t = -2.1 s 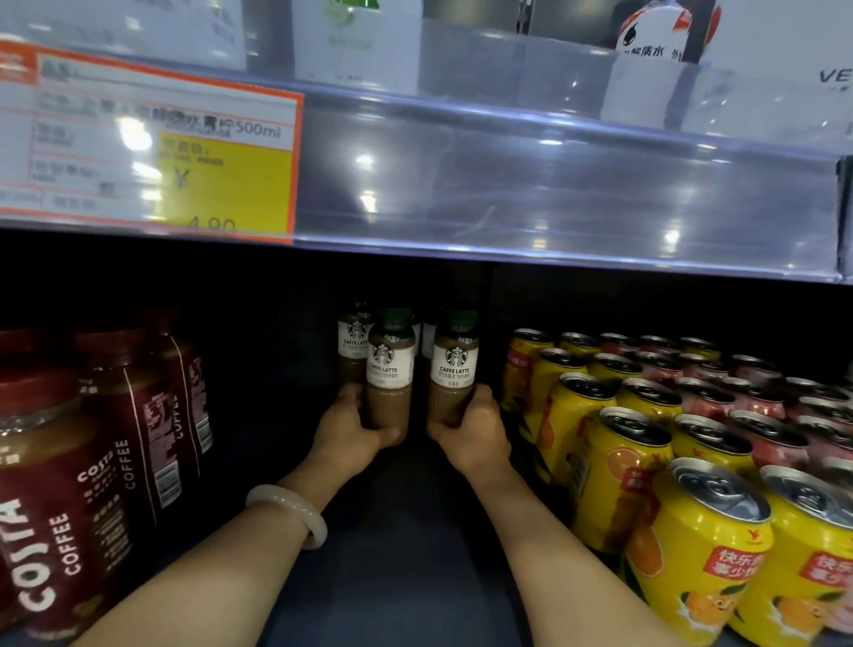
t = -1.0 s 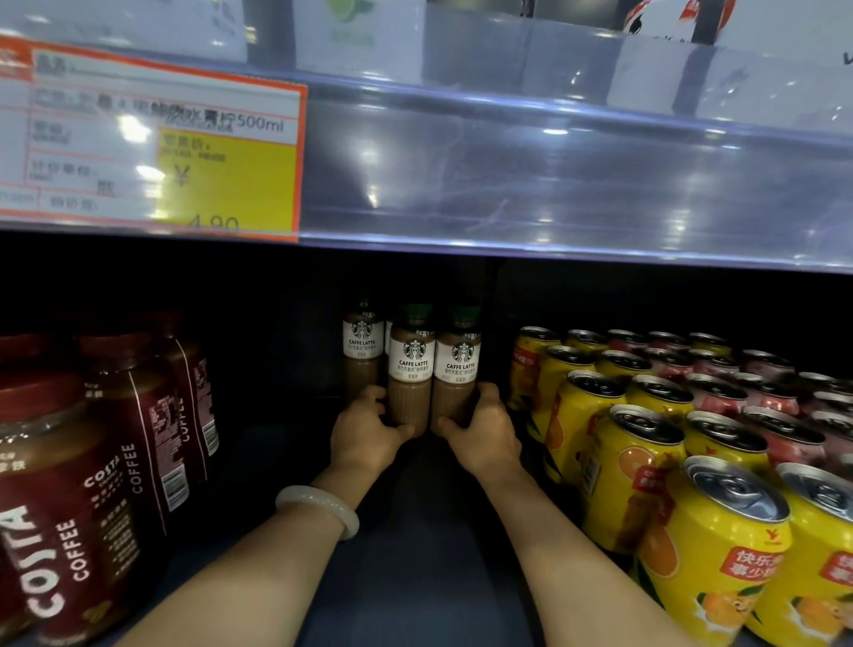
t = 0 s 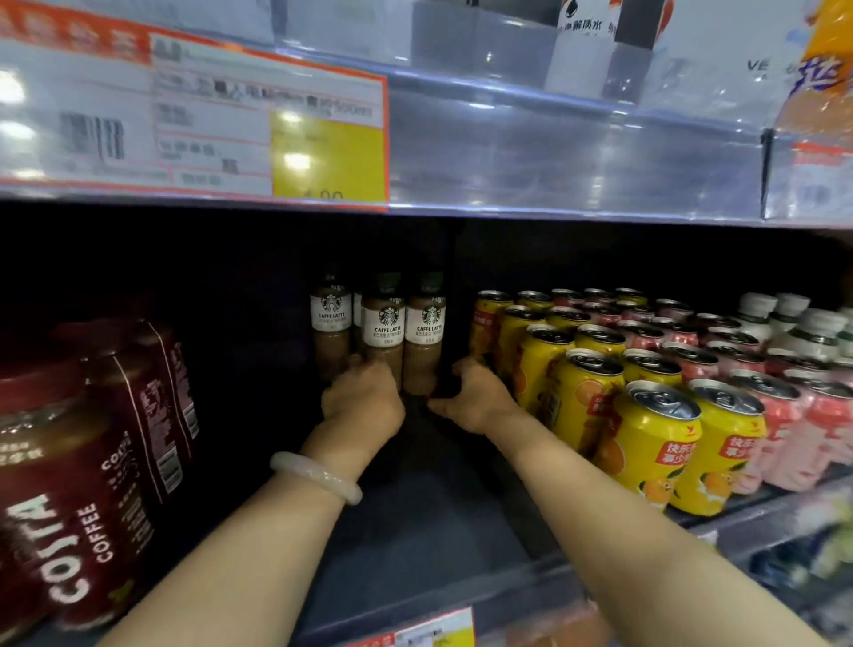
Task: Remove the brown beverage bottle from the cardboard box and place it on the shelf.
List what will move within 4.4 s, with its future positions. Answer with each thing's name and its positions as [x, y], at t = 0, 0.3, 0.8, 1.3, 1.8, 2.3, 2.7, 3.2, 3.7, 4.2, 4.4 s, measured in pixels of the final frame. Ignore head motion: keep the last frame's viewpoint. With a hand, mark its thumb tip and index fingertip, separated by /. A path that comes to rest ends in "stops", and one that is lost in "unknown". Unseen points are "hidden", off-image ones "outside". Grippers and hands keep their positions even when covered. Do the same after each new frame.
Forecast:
left hand: [392, 397]/[379, 365] [424, 423]/[428, 390] outside/[766, 622] outside outside outside outside outside outside outside outside
right hand: [430, 401]/[453, 364] [456, 442]/[469, 391] outside/[811, 606] outside outside outside outside outside outside outside outside

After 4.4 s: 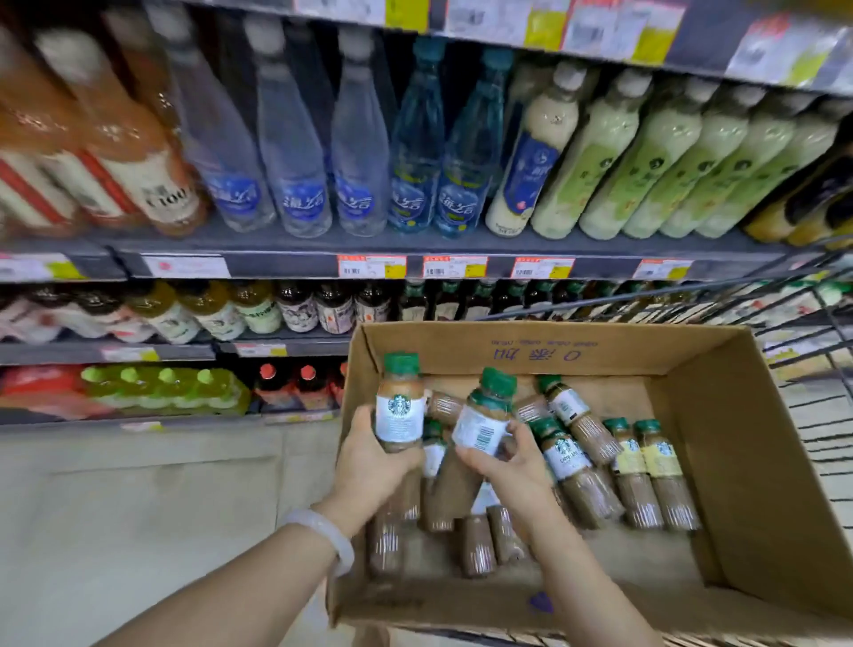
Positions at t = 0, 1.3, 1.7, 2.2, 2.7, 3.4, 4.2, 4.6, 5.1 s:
Starbucks latte bottle with green cap: [399, 434] hidden outside outside outside outside outside outside outside
Starbucks latte bottle with green cap: [473, 443] hidden outside outside outside outside outside outside outside

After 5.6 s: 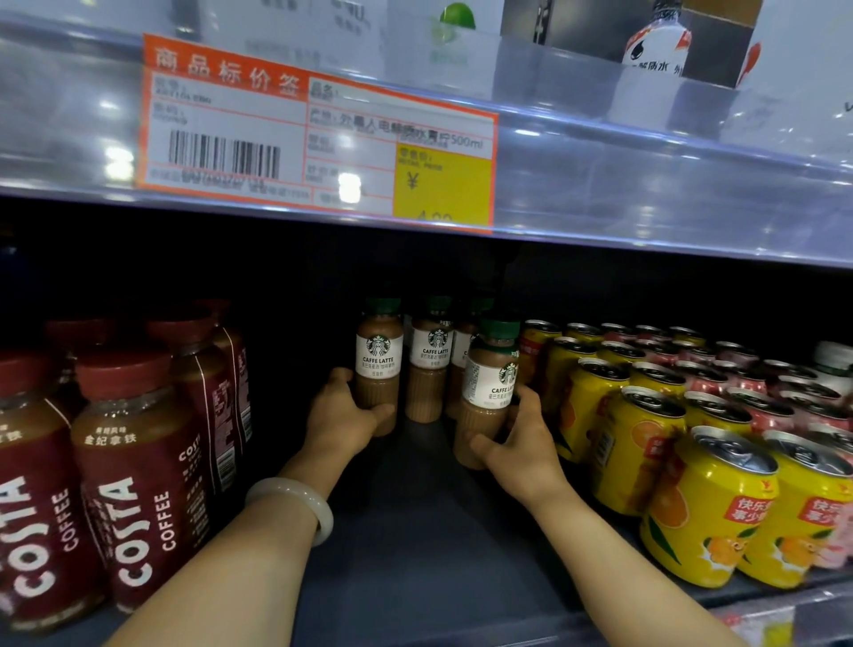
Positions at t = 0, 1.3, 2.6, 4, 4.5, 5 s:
Starbucks latte bottle with green cap: [488, 392] [487, 376] stops
left hand: [389, 405]/[354, 374] [386, 395]/[357, 368] [395, 374]/[362, 347] outside outside outside
right hand: [468, 441]/[499, 381] [462, 414]/[497, 380] [479, 442]/[521, 392] outside outside outside

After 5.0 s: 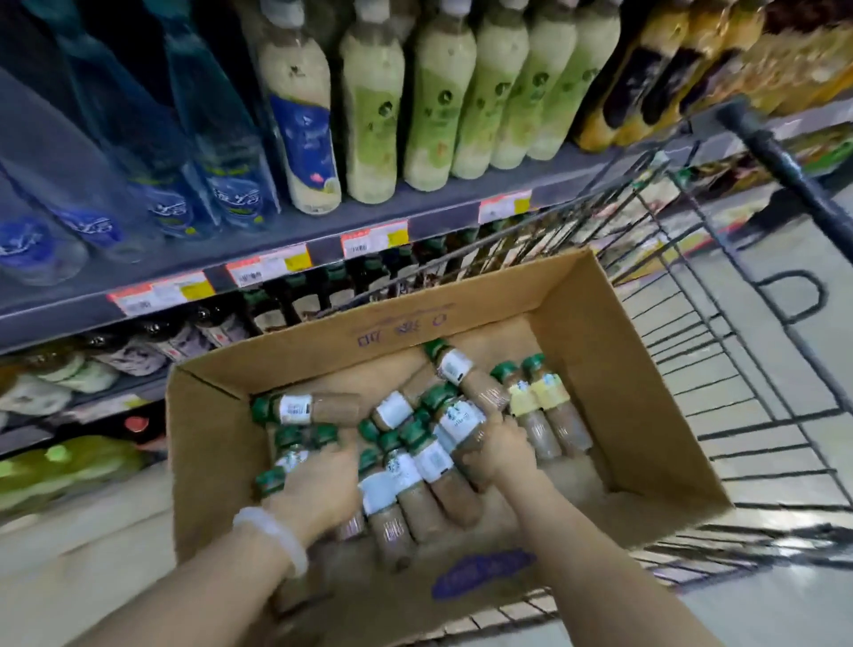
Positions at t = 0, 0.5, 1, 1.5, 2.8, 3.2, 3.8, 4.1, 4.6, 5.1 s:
Starbucks latte bottle with green cap: [465, 430] [466, 428] [501, 410] [477, 416] hidden hidden hidden hidden hidden hidden
left hand: [358, 480]/[350, 449] [393, 488]/[378, 467] [469, 454]/[416, 467] [442, 459]/[416, 441] unknown
right hand: [466, 447]/[495, 410] [458, 446]/[477, 421] [489, 437]/[503, 404] [464, 448]/[476, 416] unknown

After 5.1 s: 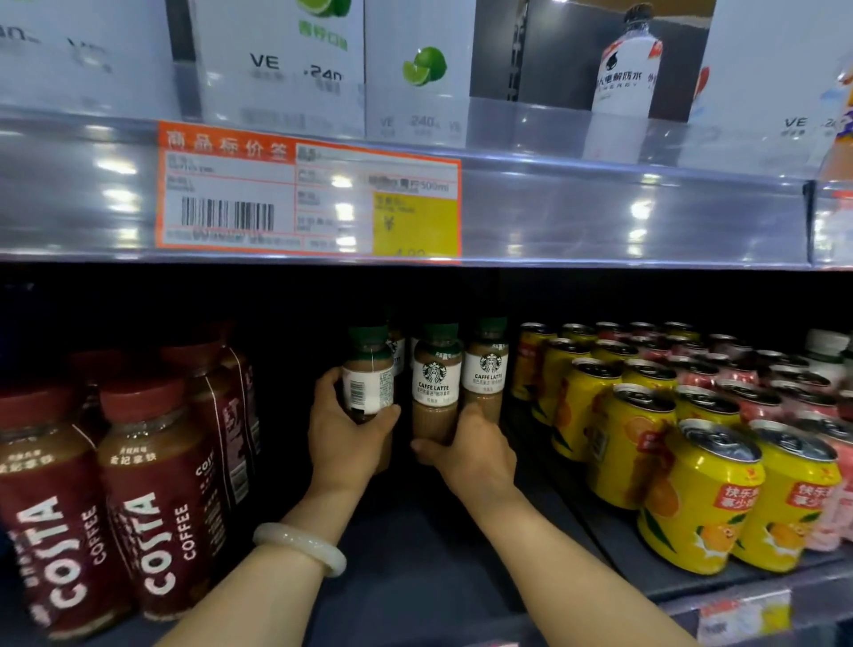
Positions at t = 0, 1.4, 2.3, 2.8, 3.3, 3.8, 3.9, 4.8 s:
Starbucks latte bottle with green cap: [368, 398] [376, 395] [382, 391] [388, 387] [391, 384] [379, 381] [379, 385] hidden
left hand: [397, 406]/[349, 364] [381, 445]/[346, 390] [401, 433]/[362, 399] [397, 433]/[361, 403] [402, 439]/[368, 407] [405, 413]/[369, 368] [415, 411]/[381, 366] outside
right hand: [415, 439]/[453, 419] [434, 431]/[458, 423] [437, 430]/[460, 421] [436, 428]/[461, 422] [437, 429]/[463, 421] [438, 449]/[454, 432] [445, 465]/[461, 439] unknown

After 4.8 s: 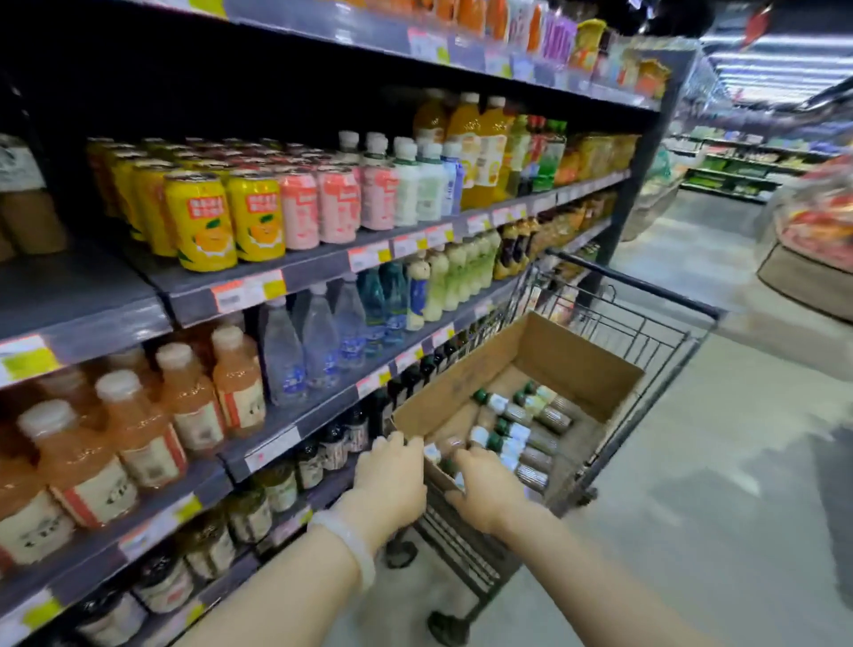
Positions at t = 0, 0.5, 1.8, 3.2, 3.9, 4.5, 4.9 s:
Starbucks latte bottle with green cap: hidden hidden [441, 432] [476, 412] [362, 421] [26, 517] outside
Starbucks latte bottle with green cap: hidden [493, 412] [483, 419] [503, 391] [411, 401] [191, 427] [33, 210]
left hand: [423, 477]/[417, 451] [472, 453]/[470, 439] [471, 451]/[461, 455] [482, 418]/[472, 426] [383, 425]/[347, 417] [119, 493]/[6, 483] outside
right hand: [447, 486]/[453, 465] [502, 455]/[508, 443] [494, 431]/[477, 421] [506, 415]/[503, 398] [406, 435]/[408, 403] [172, 475]/[188, 410] outside/[37, 194]

